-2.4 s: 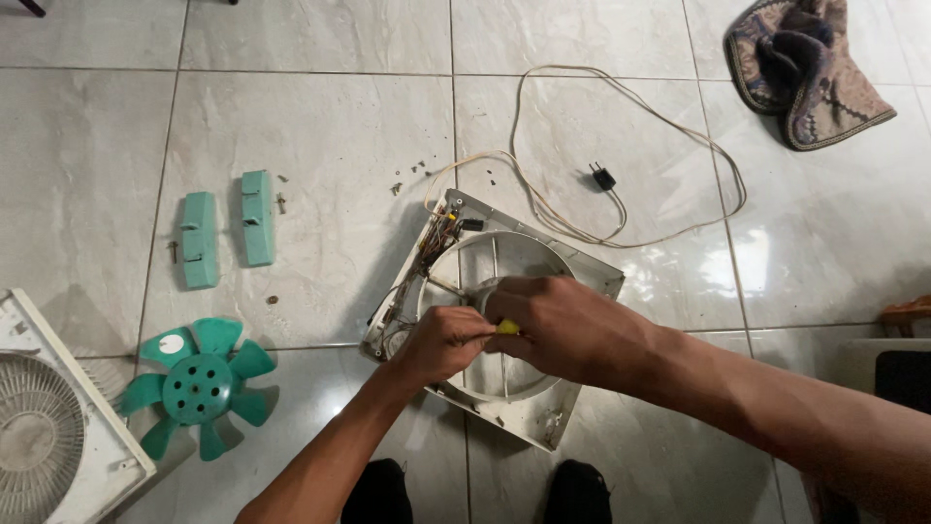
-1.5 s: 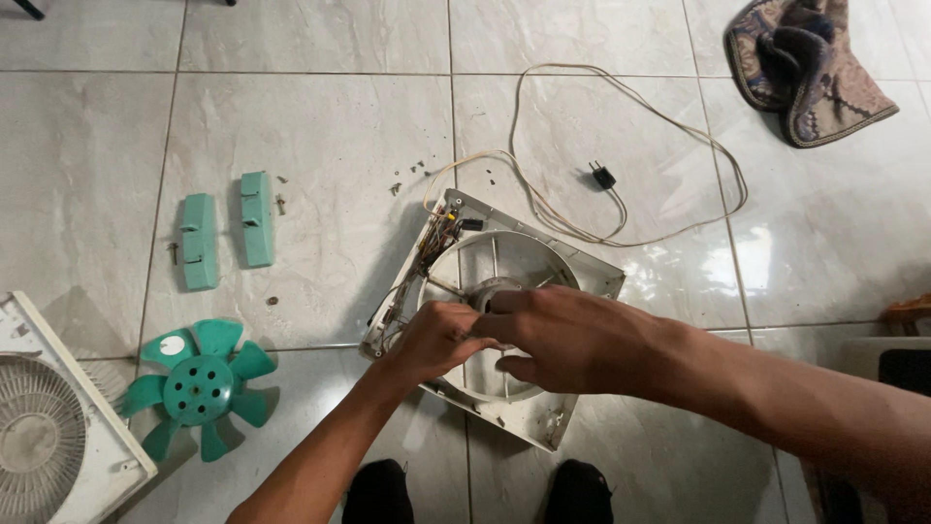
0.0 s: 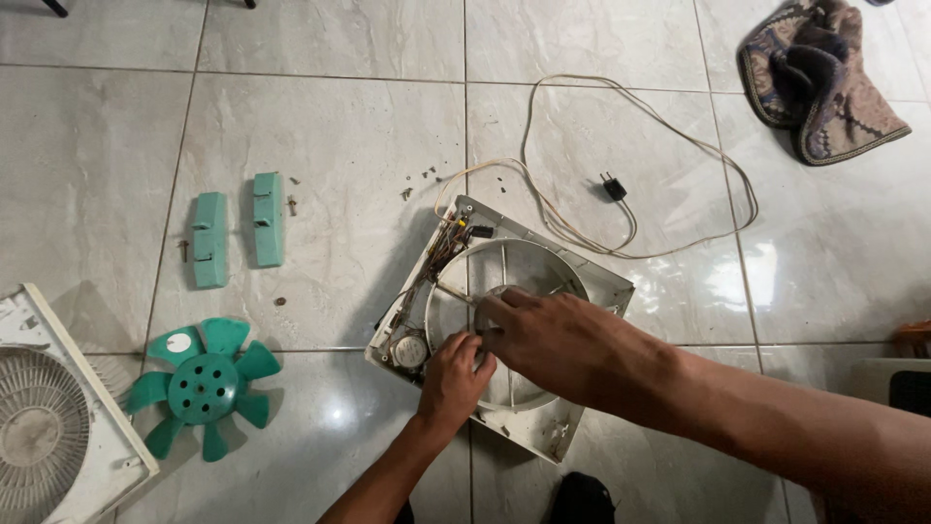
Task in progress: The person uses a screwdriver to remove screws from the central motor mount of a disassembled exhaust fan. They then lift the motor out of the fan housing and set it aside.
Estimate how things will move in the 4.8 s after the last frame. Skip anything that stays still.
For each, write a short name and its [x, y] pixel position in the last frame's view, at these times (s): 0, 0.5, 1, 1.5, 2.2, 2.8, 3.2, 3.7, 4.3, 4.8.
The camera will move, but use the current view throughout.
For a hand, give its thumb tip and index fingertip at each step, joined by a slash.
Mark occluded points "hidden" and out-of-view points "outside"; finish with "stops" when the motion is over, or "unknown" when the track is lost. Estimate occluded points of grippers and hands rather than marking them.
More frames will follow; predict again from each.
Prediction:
yellow and black screwdriver: hidden [565, 239] [588, 213] [607, 222] [683, 365] [645, 393] [640, 438] [641, 408] [660, 381] [608, 375]
square white fan housing with cord: [502, 326] [502, 326] [502, 326] [502, 326] [502, 326] [502, 326] [507, 321] [502, 326] [536, 316] [532, 313]
round gray metal fan motor: [499, 306] [499, 306] [499, 306] [499, 306] [499, 306] [499, 306] [499, 306] [519, 324] [549, 314] [544, 316]
small metal screw: hidden [448, 293] [401, 189] [423, 182] [408, 200] stops
left hand: [491, 352]/[480, 340] [446, 302]/[447, 295] [404, 191]/[403, 177] [428, 186]/[426, 170] [482, 361]/[481, 346] [467, 365]/[454, 346] [436, 345]/[389, 303] [438, 366]/[386, 340] [463, 375]/[421, 343] [517, 365]/[520, 356]
right hand: [521, 341]/[496, 332] [572, 258]/[562, 251] [601, 225]/[593, 216] [616, 230]/[612, 221] [698, 374]/[700, 358] [641, 397]/[639, 391] [627, 381]/[629, 419] [657, 375]/[637, 409] [659, 391]/[659, 380] [601, 386]/[600, 376]

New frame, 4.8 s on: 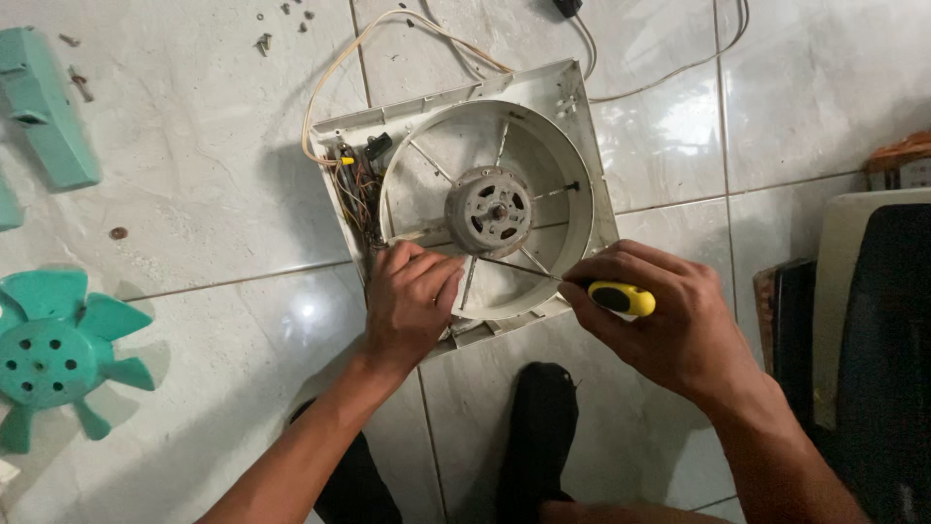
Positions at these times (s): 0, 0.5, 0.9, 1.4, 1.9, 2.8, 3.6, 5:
yellow and black screwdriver: [576, 285] [575, 282] [569, 284] [543, 287] [563, 291] [563, 289] [560, 289] [541, 287]
right hand: [567, 299]/[567, 287] [567, 293]/[566, 278] [564, 300]/[565, 285] [527, 302]/[531, 289] [548, 304]/[551, 287] [553, 301]/[555, 284] [549, 299]/[552, 285] [538, 315]/[526, 296]

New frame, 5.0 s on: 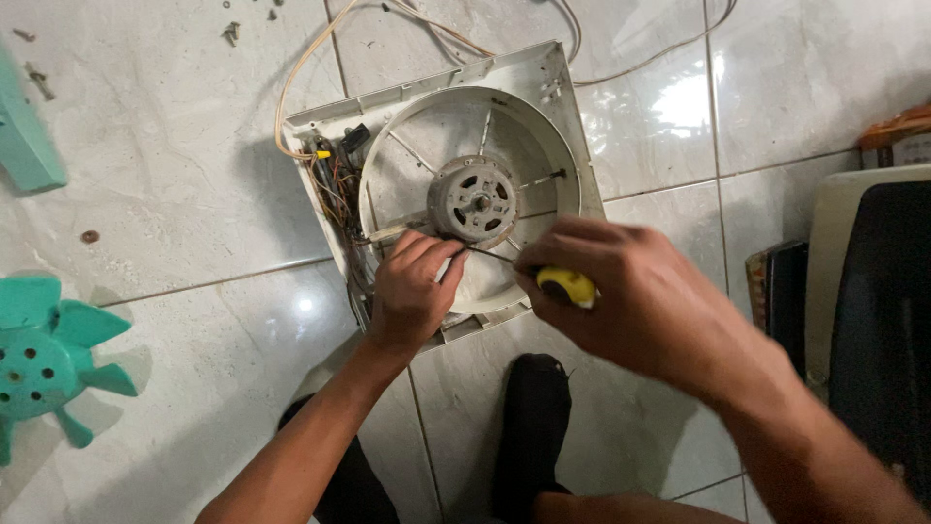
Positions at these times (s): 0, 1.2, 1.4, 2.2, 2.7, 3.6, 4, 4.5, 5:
yellow and black screwdriver: [535, 274] [562, 271] [530, 258] [600, 243] [619, 353] [603, 326] [596, 312] [551, 266] [533, 229]
small metal screw: hidden hidden hidden hidden [493, 310] [483, 250] [480, 247] hidden hidden
left hand: [466, 256]/[458, 246] [476, 258]/[472, 250] [473, 259]/[465, 249] [472, 261]/[461, 256] [486, 320]/[488, 307] [466, 270]/[469, 251] [468, 271]/[467, 254] [507, 278]/[510, 239] [498, 247]/[505, 234]
right hand: [533, 302]/[520, 283] [553, 288]/[564, 277] [571, 272]/[607, 286] [607, 266]/[592, 248] [545, 346]/[541, 329] [508, 268]/[502, 256] [501, 262]/[495, 248] [508, 279]/[498, 261] [567, 267]/[551, 217]

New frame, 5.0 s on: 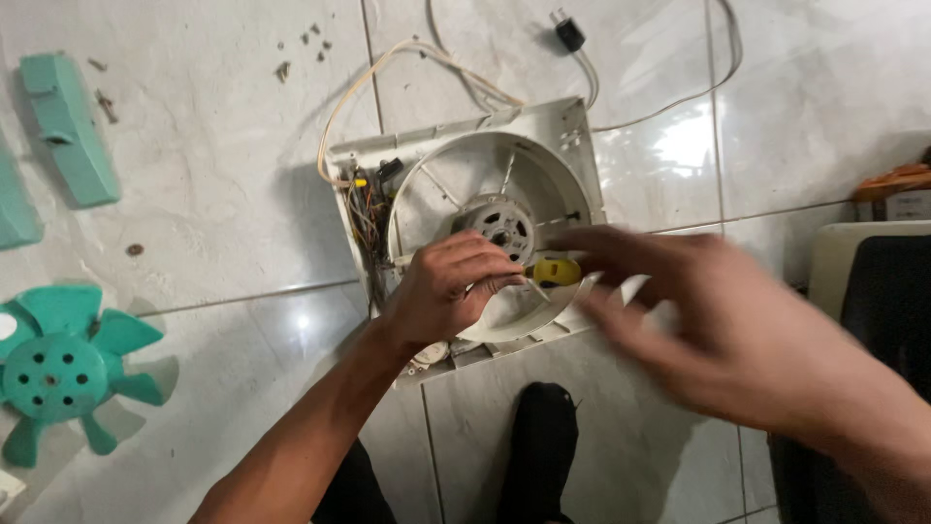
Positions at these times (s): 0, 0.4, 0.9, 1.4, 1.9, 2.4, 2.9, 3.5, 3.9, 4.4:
yellow and black screwdriver: [541, 271] [517, 270] [540, 281] [521, 275] hidden hidden hidden hidden hidden hidden
left hand: [509, 286]/[516, 275] [512, 288]/[511, 278] [514, 288]/[518, 276] [512, 283]/[504, 273] [509, 288]/[496, 272] [505, 288]/[494, 283] [502, 290]/[498, 283] [509, 287]/[505, 272] stops
right hand: [574, 310]/[559, 263] [539, 298]/[565, 306] [553, 301]/[568, 298] [597, 276]/[600, 272] [569, 283]/[557, 275] [556, 293]/[543, 290] [560, 306]/[550, 301] [563, 283]/[547, 269] [538, 304]/[509, 276] [564, 297]/[526, 277]

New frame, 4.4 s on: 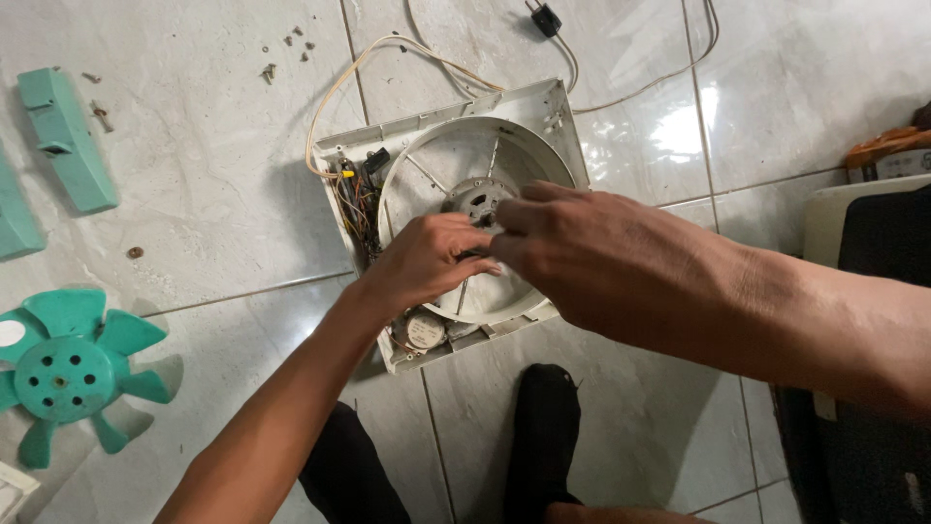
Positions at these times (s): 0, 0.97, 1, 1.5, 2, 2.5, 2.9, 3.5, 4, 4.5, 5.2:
yellow and black screwdriver: hidden [481, 260] [481, 260] [496, 256] hidden hidden hidden [504, 215] [521, 71] [529, 123] [312, 173]
small metal screw: hidden hidden hidden hidden hidden hidden hidden [465, 238] [299, 145] [266, 60] [257, 91]
left hand: [495, 275]/[496, 256] [472, 265]/[460, 255] [476, 267]/[462, 255] [485, 262]/[470, 264] [484, 263]/[470, 259] [473, 264]/[468, 259] [483, 261]/[474, 260] [465, 247]/[451, 236] [294, 148]/[287, 137] [269, 73]/[261, 65] [284, 114]/[331, 126]
right hand: [549, 270]/[511, 254] [543, 270]/[532, 252] [543, 272]/[540, 258] [560, 264]/[531, 239] [537, 274]/[536, 264] [536, 280]/[531, 259] [548, 271]/[537, 249] [574, 226]/[534, 198] [542, 81]/[535, 67] [544, 130]/[532, 136] [352, 176]/[341, 162]

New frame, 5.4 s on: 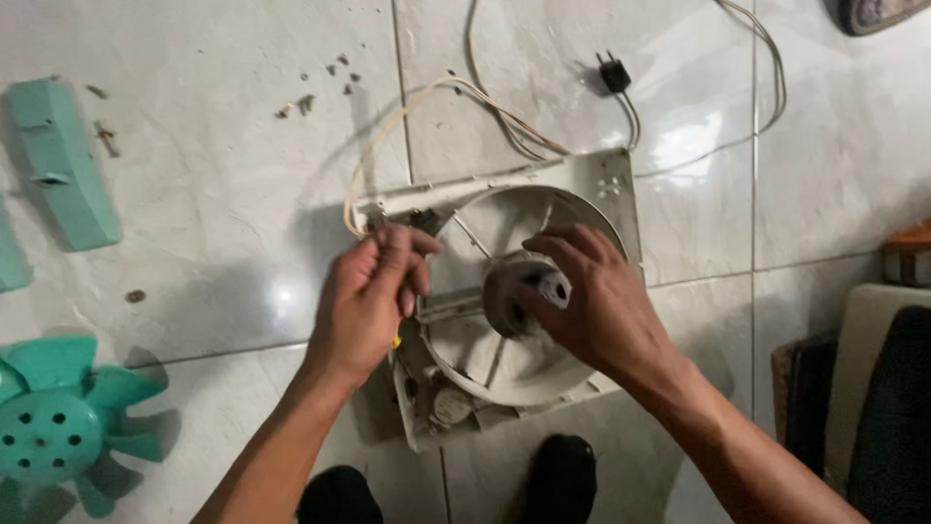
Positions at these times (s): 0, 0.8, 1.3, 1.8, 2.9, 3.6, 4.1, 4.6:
yellow and black screwdriver: [396, 332] [477, 299] [452, 292] [419, 296] hidden [335, 284] [280, 297] [286, 288]
round gray metal fan motor: [527, 294] [519, 295] [521, 293] [536, 308] [536, 281] [410, 284] [353, 318] [342, 326]
left hand: [401, 235]/[434, 259] [447, 316]/[454, 299] [459, 313]/[445, 293] [443, 319]/[409, 269] [537, 351]/[487, 261] [433, 356]/[421, 258] [365, 391]/[349, 299] [368, 367]/[377, 267]
right hand: [507, 297]/[521, 241] [516, 342]/[539, 258] [513, 344]/[536, 252] [526, 364]/[550, 267] [528, 309]/[539, 253] [558, 236]/[557, 227] [524, 361]/[518, 327] [542, 327]/[541, 310]

